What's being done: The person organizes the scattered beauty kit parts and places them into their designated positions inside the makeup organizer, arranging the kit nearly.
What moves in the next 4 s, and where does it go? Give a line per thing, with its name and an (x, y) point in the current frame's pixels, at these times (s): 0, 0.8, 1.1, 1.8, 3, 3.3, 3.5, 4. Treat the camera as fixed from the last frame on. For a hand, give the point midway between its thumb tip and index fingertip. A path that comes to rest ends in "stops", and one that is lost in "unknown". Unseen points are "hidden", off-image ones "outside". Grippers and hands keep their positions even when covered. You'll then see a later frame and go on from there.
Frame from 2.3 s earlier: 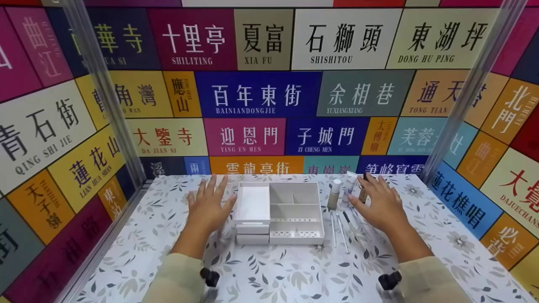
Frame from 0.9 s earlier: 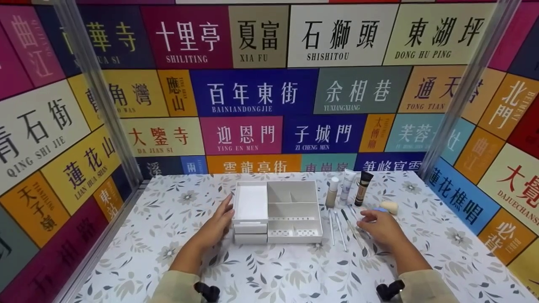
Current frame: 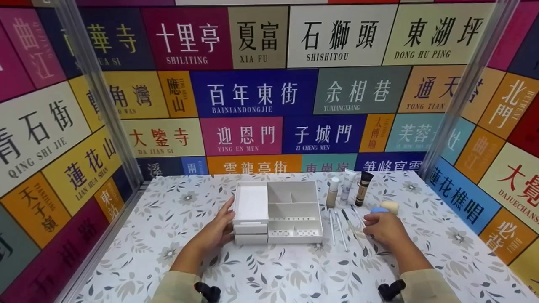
white makeup brush: (360, 222) (359, 218) (355, 212) (342, 204) (272, 198) (260, 194) (252, 192) (244, 198)
right hand: (369, 221) (368, 215) (362, 213) (348, 203) (277, 194) (265, 190) (256, 190) (249, 199)

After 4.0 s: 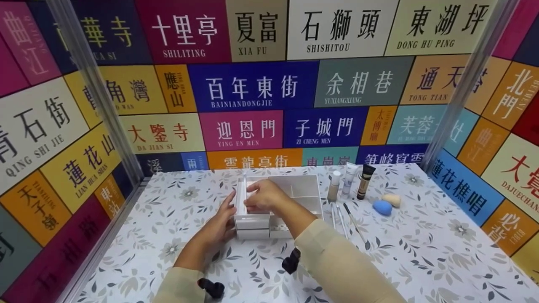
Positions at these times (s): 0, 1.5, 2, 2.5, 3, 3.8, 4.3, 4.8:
right hand: (250, 194) (294, 190) (335, 188) (352, 192) (358, 203) (357, 213) stops

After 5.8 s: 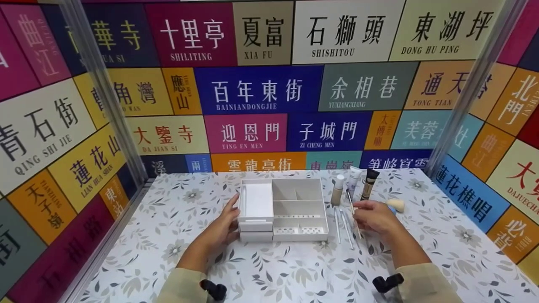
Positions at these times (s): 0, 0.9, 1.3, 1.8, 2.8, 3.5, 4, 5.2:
cream brush with dark tip: (354, 214) (335, 211) (309, 202) (286, 198) (256, 192) (252, 194) (248, 200) (248, 200)
right hand: (357, 205) (338, 199) (313, 195) (290, 190) (261, 183) (260, 189) (262, 184) (322, 194)

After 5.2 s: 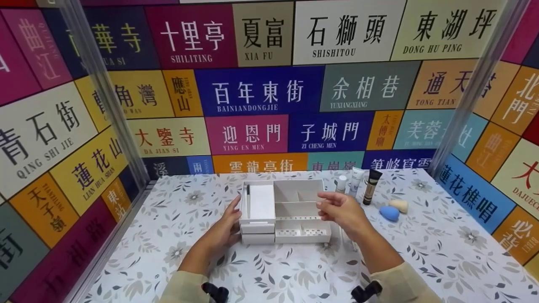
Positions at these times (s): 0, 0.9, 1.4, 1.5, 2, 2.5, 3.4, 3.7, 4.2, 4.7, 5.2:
slim white makeup brush: (349, 229) (349, 229) (349, 229) (349, 229) (349, 229) (351, 231) (354, 229) (351, 222) (338, 219) (315, 208) (291, 204)
right hand: (323, 196) (354, 206) (355, 214) (355, 215) (352, 222) (354, 224) (356, 218) (352, 212) (341, 206) (320, 202) (295, 196)

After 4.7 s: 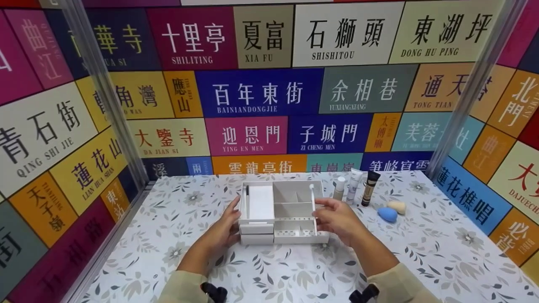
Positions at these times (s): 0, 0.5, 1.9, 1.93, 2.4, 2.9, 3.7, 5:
slim white makeup brush: (314, 209) (290, 205) (262, 198) (262, 198) (251, 203) stops
right hand: (319, 203) (294, 197) (267, 191) (267, 191) (267, 191) (271, 189) (311, 194) (345, 210)

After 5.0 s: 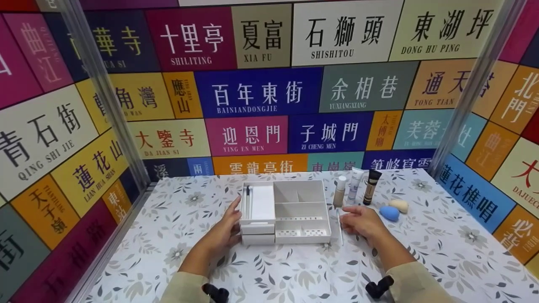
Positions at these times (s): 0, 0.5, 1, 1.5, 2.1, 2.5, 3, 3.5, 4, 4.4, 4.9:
slim white makeup brush: (340, 228) (340, 228) (340, 228) (340, 227) (345, 227) (340, 219) (336, 215) (324, 214) (308, 210) (288, 205) (275, 200)
right hand: (346, 209) (346, 214) (342, 217) (344, 220) (347, 216) (343, 210) (339, 204) (330, 204) (313, 203) (292, 198) (280, 191)

